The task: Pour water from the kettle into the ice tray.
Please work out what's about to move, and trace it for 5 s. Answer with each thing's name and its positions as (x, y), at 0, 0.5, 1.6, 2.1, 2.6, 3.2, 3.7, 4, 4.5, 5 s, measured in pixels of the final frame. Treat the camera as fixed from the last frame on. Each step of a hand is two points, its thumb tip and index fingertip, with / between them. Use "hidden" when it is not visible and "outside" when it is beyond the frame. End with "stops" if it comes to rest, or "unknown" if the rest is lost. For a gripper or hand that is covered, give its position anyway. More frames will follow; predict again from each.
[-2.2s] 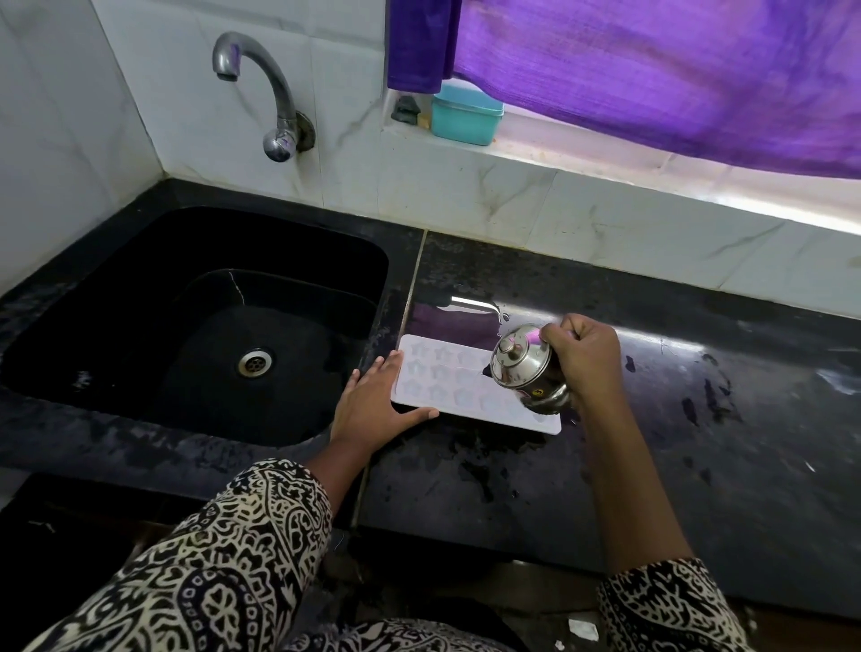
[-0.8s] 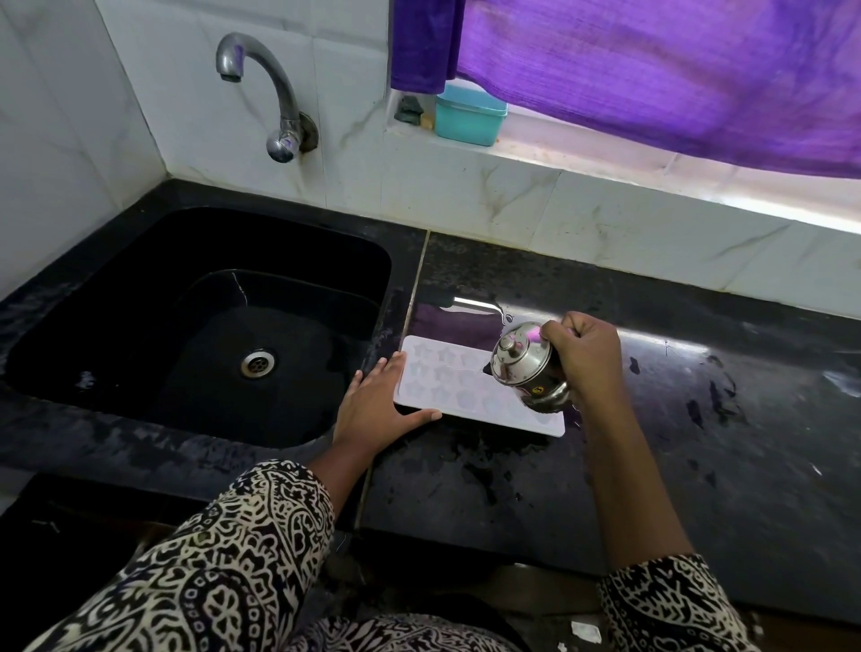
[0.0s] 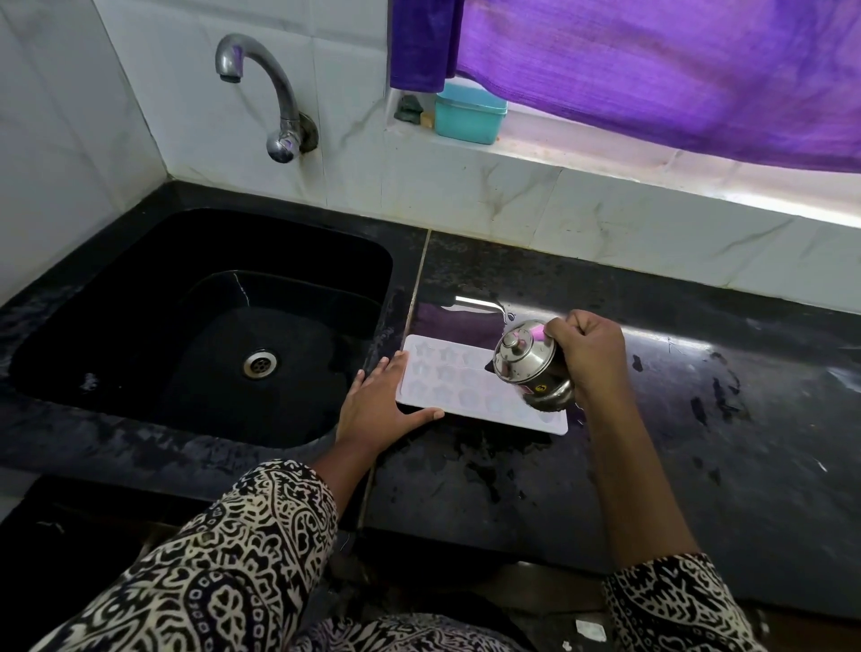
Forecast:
small steel kettle: (534, 364) (541, 365) (567, 373) (570, 366) (573, 368) (574, 370) (572, 367) (576, 371) (568, 375) (584, 373)
right hand: (546, 325)/(567, 340) (562, 328)/(582, 339) (581, 331)/(604, 348) (584, 327)/(608, 344) (586, 329)/(609, 343) (589, 329)/(612, 344) (586, 328)/(609, 343) (596, 332)/(612, 344) (584, 334)/(606, 350) (606, 333)/(627, 349)

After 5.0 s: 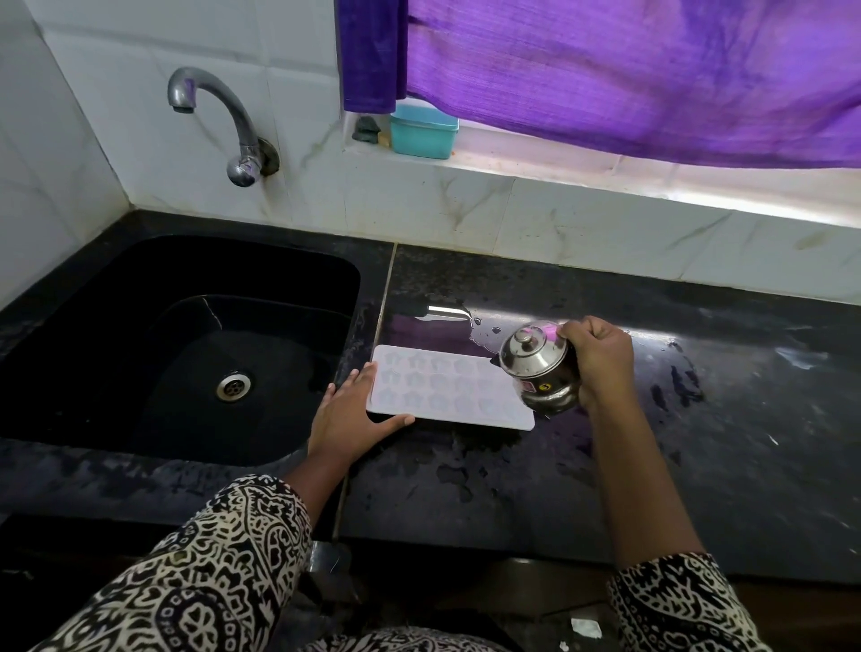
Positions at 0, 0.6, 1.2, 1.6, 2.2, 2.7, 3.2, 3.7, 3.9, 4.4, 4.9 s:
small steel kettle: (540, 367) (551, 378) (554, 372) (556, 372) (559, 368) (557, 365) (568, 372) (581, 387) (577, 389) (560, 378) (578, 384)
right hand: (558, 328)/(575, 341) (561, 340)/(584, 355) (563, 333)/(587, 348) (565, 333)/(589, 347) (567, 330)/(591, 342) (567, 328)/(592, 340) (588, 335)/(608, 346) (602, 351)/(621, 366) (593, 352)/(613, 368) (572, 340)/(598, 355) (592, 346)/(615, 361)

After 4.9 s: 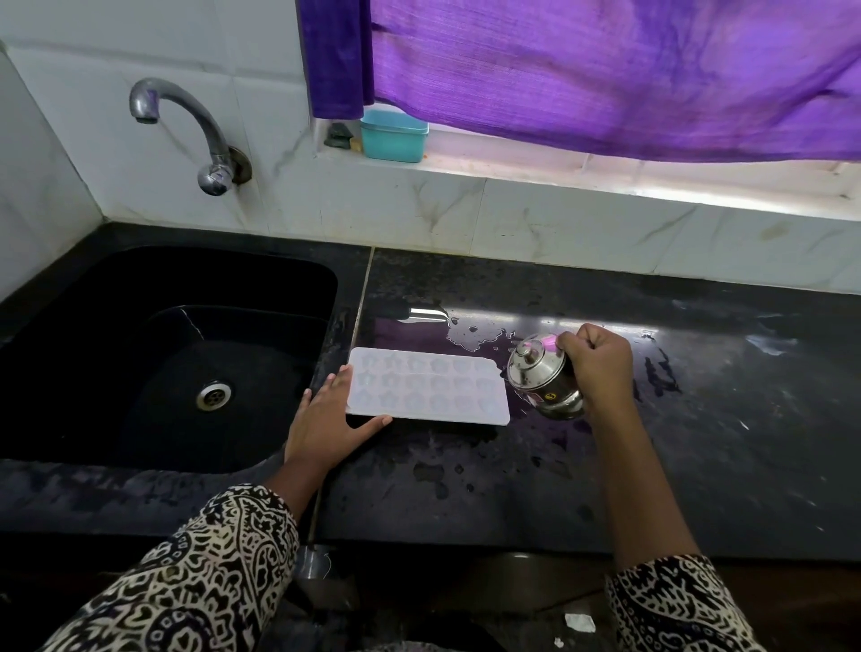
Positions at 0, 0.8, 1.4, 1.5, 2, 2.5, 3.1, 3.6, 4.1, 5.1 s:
small steel kettle: (545, 376) (546, 372) (549, 369) (550, 368) (549, 372) (546, 373) (545, 374) (543, 372) (542, 360) (424, 302)
right hand: (558, 339)/(579, 353) (559, 337)/(583, 351) (561, 332)/(583, 347) (560, 332)/(583, 346) (560, 336)/(583, 351) (557, 339)/(581, 352) (551, 339)/(579, 352) (555, 335)/(573, 349) (568, 332)/(583, 338) (445, 285)/(449, 285)

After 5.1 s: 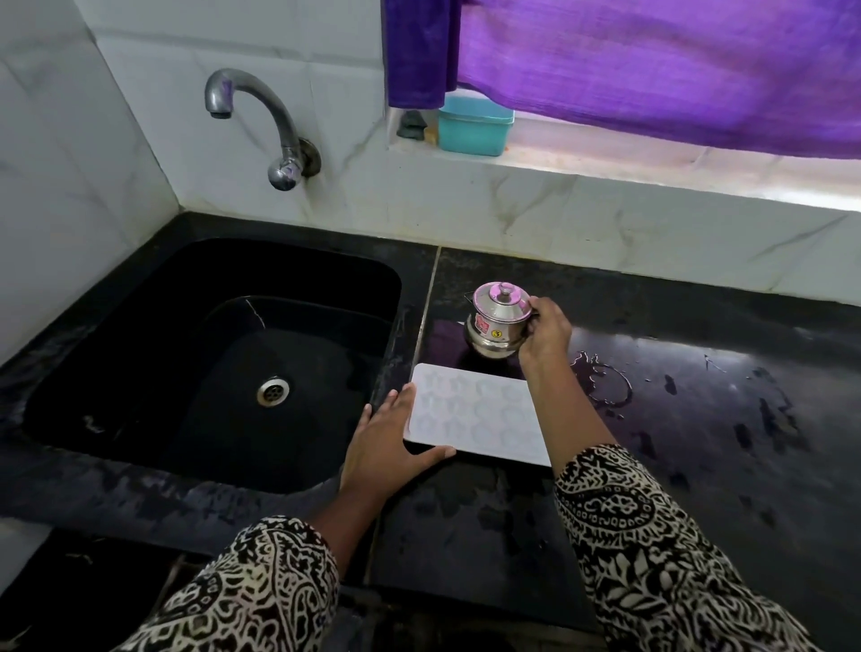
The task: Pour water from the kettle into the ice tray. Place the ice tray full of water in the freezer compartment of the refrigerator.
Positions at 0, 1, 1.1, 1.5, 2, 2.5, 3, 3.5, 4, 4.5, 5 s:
white ice tray: (484, 413) (484, 413) (484, 413) (492, 413) (483, 413) (484, 417) (489, 419) (489, 404) (481, 400) (466, 430) (435, 502)
left hand: (453, 447)/(410, 377) (457, 449)/(411, 379) (459, 451)/(409, 380) (427, 418)/(402, 385) (410, 402)/(399, 382) (404, 405)/(410, 394) (409, 403)/(415, 391) (402, 386)/(411, 371) (390, 388)/(399, 371) (370, 454)/(375, 434) (329, 596)/(331, 565)
right hand: (525, 303)/(531, 304) (543, 332)/(557, 336) (551, 361)/(566, 361) (582, 428)/(589, 418) (589, 428)/(593, 413) (588, 436)/(584, 421) (585, 438)/(579, 428) (590, 419)/(583, 408) (590, 413)/(581, 402) (583, 426)/(572, 418) (555, 471)/(549, 468)

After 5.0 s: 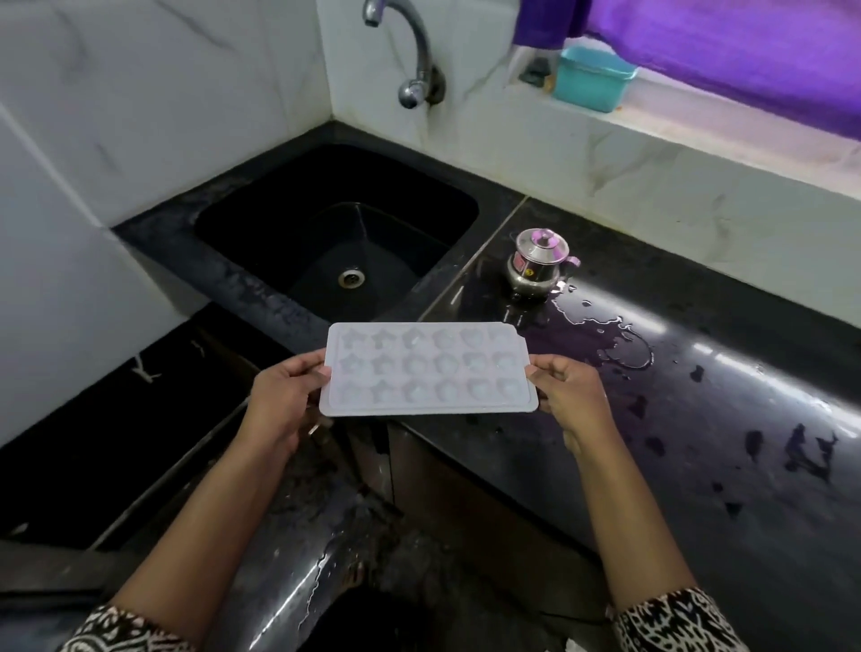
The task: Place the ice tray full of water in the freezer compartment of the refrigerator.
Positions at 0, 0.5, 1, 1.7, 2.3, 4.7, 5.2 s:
white ice tray: (428, 368) (324, 434) outside outside hidden hidden hidden
left hand: (325, 369)/(334, 353) (201, 479)/(205, 449) outside unknown
right hand: (526, 368)/(520, 360) (428, 397)/(421, 388) (282, 538)/(274, 530) outside outside unknown

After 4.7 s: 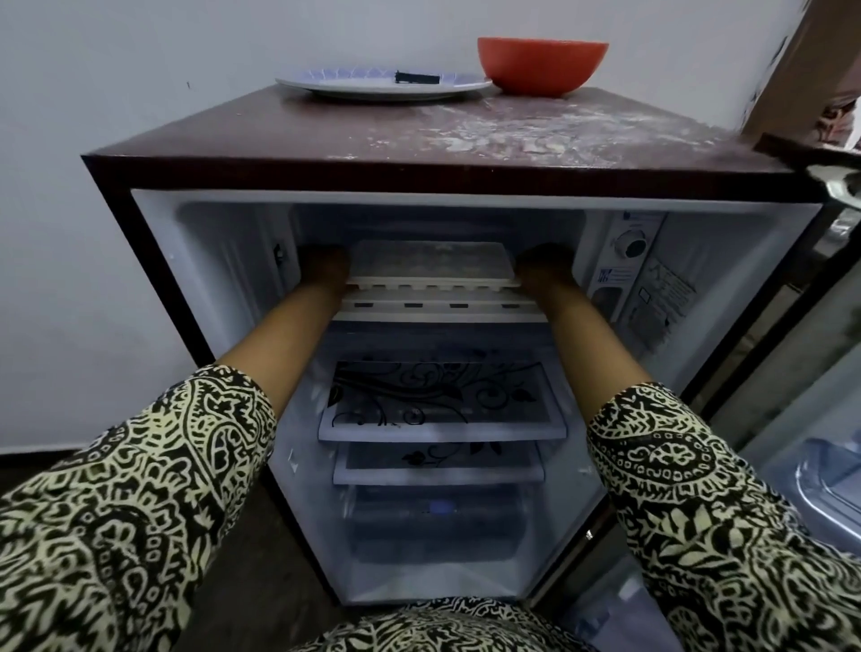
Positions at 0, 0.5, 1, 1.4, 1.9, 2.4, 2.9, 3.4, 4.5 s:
maroon refrigerator door: (800, 484) (800, 484) (800, 484) (800, 484) (800, 484) (800, 484) outside outside (430, 424)
left hand: (340, 249)/(346, 251) (366, 285)/(342, 259) (366, 277)/(350, 248) (377, 278)/(351, 246) (428, 333)/(421, 298) outside outside outside (45, 279)/(5, 153)
right hand: (530, 258)/(529, 266) (512, 291)/(513, 265) (509, 281)/(513, 255) (505, 282)/(515, 250) (519, 341)/(530, 307) outside outside unknown

